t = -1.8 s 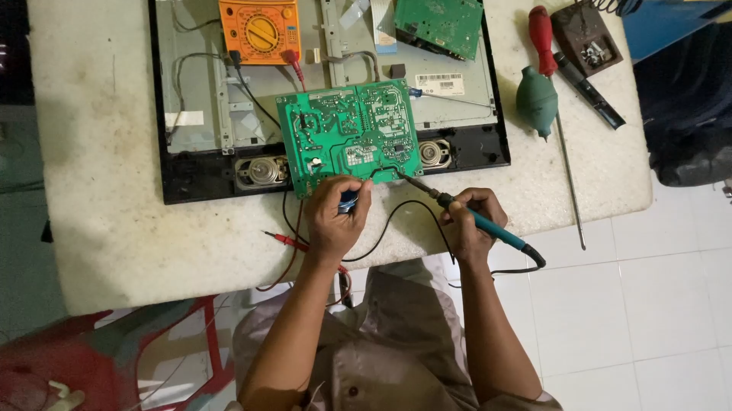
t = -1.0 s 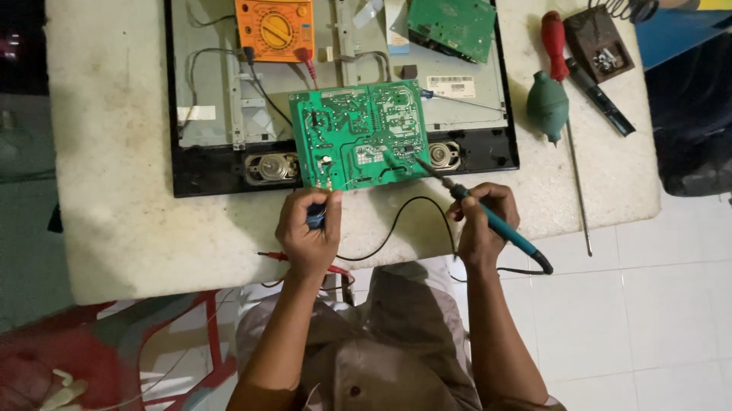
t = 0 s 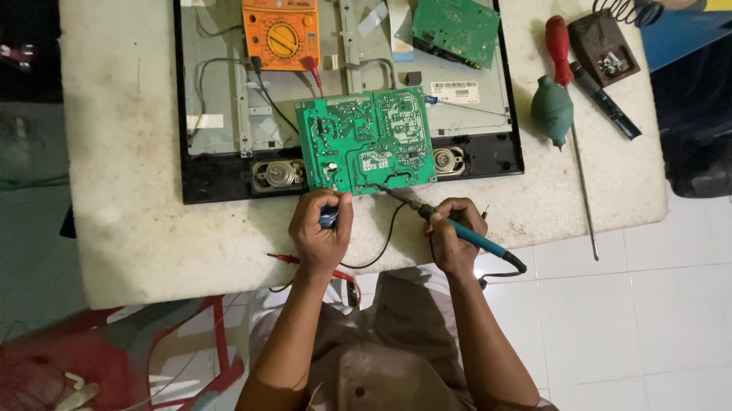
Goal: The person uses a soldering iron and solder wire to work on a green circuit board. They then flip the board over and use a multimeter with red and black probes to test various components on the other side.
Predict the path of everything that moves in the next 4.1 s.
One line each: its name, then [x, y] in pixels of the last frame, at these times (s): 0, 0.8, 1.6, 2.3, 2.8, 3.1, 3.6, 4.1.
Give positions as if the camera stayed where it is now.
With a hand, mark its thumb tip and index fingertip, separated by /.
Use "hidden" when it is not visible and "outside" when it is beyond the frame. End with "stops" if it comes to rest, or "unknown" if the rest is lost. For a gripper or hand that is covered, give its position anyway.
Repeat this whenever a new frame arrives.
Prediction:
teal soldering iron: [450, 225] [445, 228] [442, 227] [438, 227] [437, 227] [441, 225] [434, 225] [433, 227]
blue spool of solder wire: [328, 217] [320, 218] [319, 218] [313, 218] [314, 219] [309, 220] stops
left hand: [348, 192]/[338, 204] [337, 191]/[330, 205] [333, 191]/[327, 205] [325, 193]/[321, 208] [325, 192]/[321, 209] [320, 193]/[317, 210] stops
right hand: [434, 215]/[438, 213] [427, 217]/[431, 214] [421, 214]/[424, 211] [416, 217]/[420, 211] [415, 214]/[419, 209] [425, 212]/[428, 210] [416, 215]/[419, 211] [414, 215]/[417, 212]

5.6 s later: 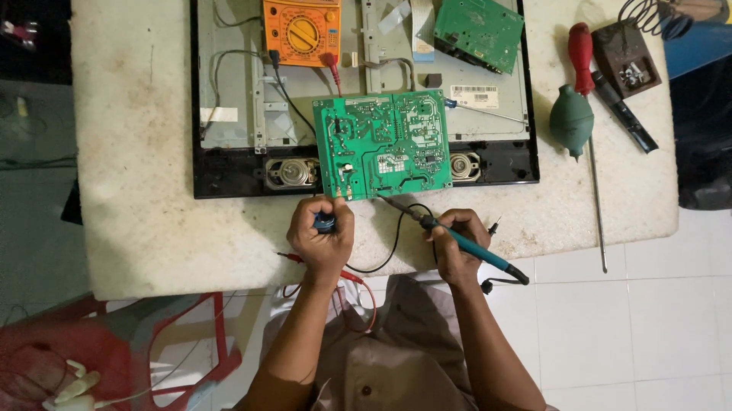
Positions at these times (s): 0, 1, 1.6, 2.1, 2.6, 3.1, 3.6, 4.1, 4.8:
teal soldering iron: [453, 237] [453, 237] [461, 226] [456, 233] [447, 232] [454, 220] stops
blue spool of solder wire: [325, 223] [327, 222] [319, 215] [363, 248] [343, 236] [326, 232] [320, 219] [320, 228] [324, 226]
left hand: [338, 200]/[333, 214] [340, 198]/[335, 214] [335, 185]/[330, 203] [396, 235]/[386, 236] [375, 231]/[372, 210] [340, 206]/[340, 200] [334, 198]/[327, 201] [334, 204]/[332, 198] [343, 199]/[334, 200]
right hand: [436, 226]/[439, 223] [434, 224]/[438, 223] [450, 218]/[448, 206] [421, 233]/[440, 216] [413, 231]/[428, 215] [440, 218]/[440, 203] [448, 223]/[452, 211] [443, 218]/[448, 208] [437, 218]/[440, 207]

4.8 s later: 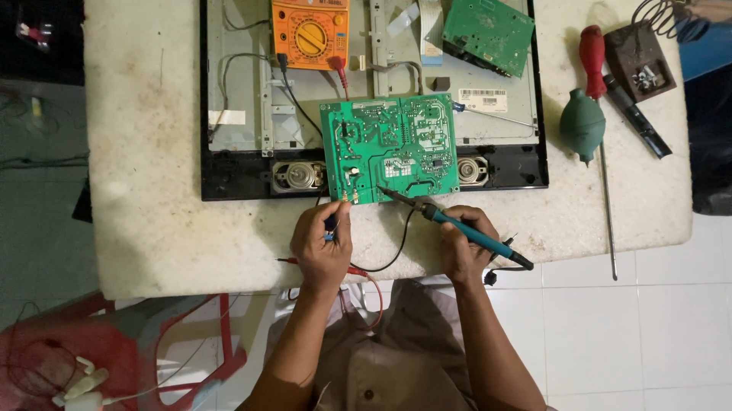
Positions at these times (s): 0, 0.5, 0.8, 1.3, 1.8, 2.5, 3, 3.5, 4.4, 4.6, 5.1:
teal soldering iron: [456, 226] [456, 224] [458, 225] [457, 224] [456, 223] [455, 223] [455, 223] [454, 222] [467, 216] [475, 215] [469, 227]
blue spool of solder wire: [329, 229] [330, 229] [330, 230] [332, 229] [331, 227] [332, 225] [330, 224] [330, 224] [329, 224] [330, 224] [326, 196]
left hand: [349, 203]/[340, 203] [348, 203]/[341, 203] [348, 204]/[339, 203] [351, 202]/[343, 201] [350, 201]/[341, 201] [351, 199]/[343, 200] [348, 199]/[340, 199] [348, 199]/[341, 201] [347, 194]/[339, 196] [346, 194]/[340, 196] [348, 169]/[339, 171]
right hand: [444, 223]/[447, 212] [444, 222]/[445, 211] [448, 223]/[449, 211] [447, 222]/[447, 210] [447, 221]/[447, 209] [445, 220]/[447, 210] [442, 222]/[444, 210] [443, 222]/[445, 210] [463, 216]/[466, 201] [472, 216]/[475, 202] [460, 218]/[463, 211]

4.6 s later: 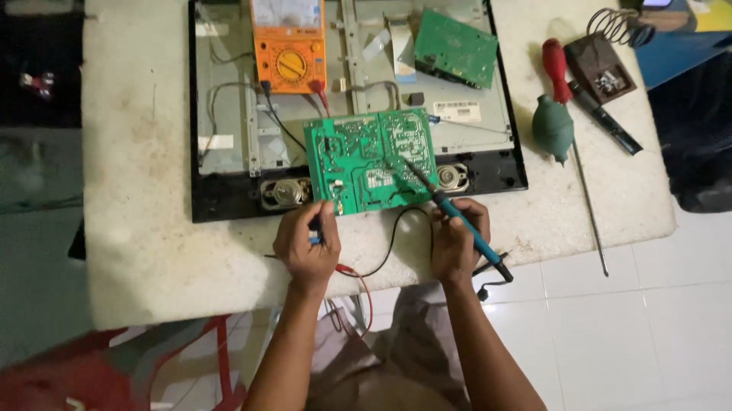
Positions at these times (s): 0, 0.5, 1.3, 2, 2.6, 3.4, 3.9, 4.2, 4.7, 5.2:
teal soldering iron: [456, 217] [452, 229] [442, 230] [444, 229] [443, 228] [442, 225] [442, 225] [440, 226] [439, 225] [450, 224]
blue spool of solder wire: [315, 233] [311, 207] [319, 212] [321, 209] [323, 210] [325, 207] [325, 207] [324, 207] [323, 208] [318, 131]
left hand: [329, 202]/[323, 205] [330, 180]/[322, 182] [344, 188]/[336, 189] [344, 186]/[337, 188] [350, 189]/[342, 188] [348, 185]/[341, 187] [350, 185]/[344, 186] [347, 185]/[340, 187] [348, 185]/[341, 188] [355, 112]/[342, 121]
right hand: [453, 217]/[456, 204] [443, 221]/[446, 215] [426, 219]/[430, 213] [428, 218]/[432, 212] [429, 217]/[433, 211] [428, 215]/[431, 209] [428, 215]/[431, 208] [426, 216]/[429, 209] [426, 216]/[428, 210] [445, 217]/[447, 207]

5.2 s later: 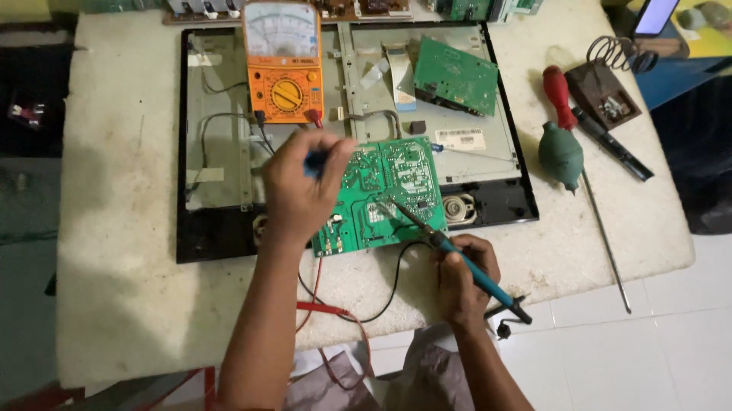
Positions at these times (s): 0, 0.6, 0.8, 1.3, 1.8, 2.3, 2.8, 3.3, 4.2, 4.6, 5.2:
blue spool of solder wire: [316, 162] [329, 180] stops
left hand: [356, 141]/[342, 151] [360, 180]/[352, 178] [357, 181]/[349, 178] [356, 182]/[351, 178] [356, 185]/[350, 181] [356, 189]/[351, 183] [357, 187]/[352, 182] stops
right hand: [455, 252]/[456, 241] [451, 255]/[452, 247] [448, 256]/[447, 246] [440, 251]/[443, 241] [438, 251]/[442, 240] [447, 256]/[449, 246] [445, 253]/[445, 245] [444, 254]/[445, 245] [446, 255]/[449, 247] stops

